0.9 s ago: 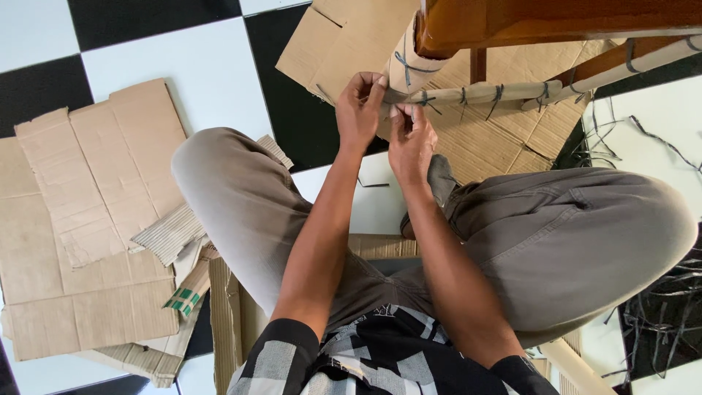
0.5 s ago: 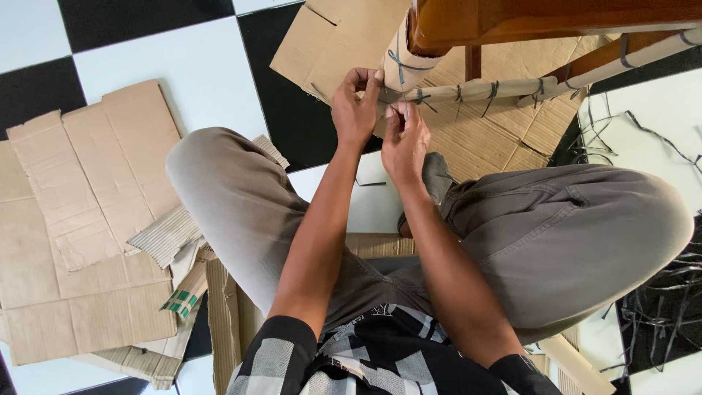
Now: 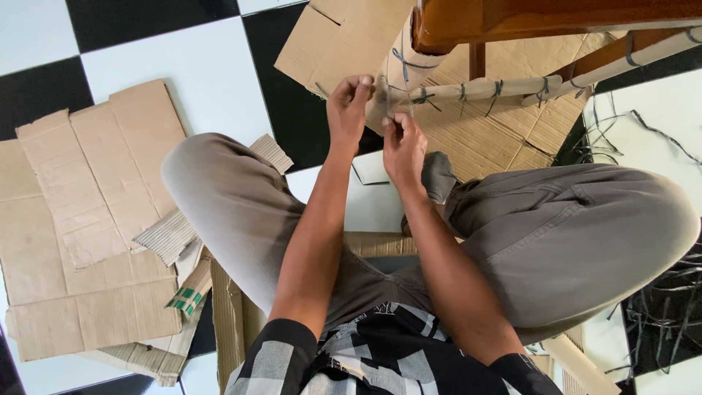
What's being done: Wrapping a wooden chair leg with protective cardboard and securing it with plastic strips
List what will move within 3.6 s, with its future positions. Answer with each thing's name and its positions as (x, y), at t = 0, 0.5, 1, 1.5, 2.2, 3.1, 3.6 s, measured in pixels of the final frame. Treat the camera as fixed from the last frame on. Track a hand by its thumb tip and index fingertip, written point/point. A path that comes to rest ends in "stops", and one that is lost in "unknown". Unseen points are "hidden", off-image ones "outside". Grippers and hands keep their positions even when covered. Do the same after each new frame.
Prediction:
long gray plastic strip: (342, 106) (342, 115) (337, 131) (341, 124) (361, 111) (359, 107) (358, 101)
short black plastic strip: (373, 183) (368, 180) (392, 171) (383, 162) (377, 156) (368, 172) (371, 172)
left hand: (366, 82)/(372, 84) (366, 124)/(366, 127) (360, 137)/(357, 141) (364, 146)/(365, 149) (372, 139)/(369, 136) (368, 126)/(362, 124) (370, 125)/(365, 123)
right hand: (387, 123)/(389, 124) (365, 194)/(364, 183) (375, 189)/(371, 179) (373, 172)/(369, 173) (377, 162)/(376, 163) (372, 156)/(373, 152) (376, 150)/(375, 151)

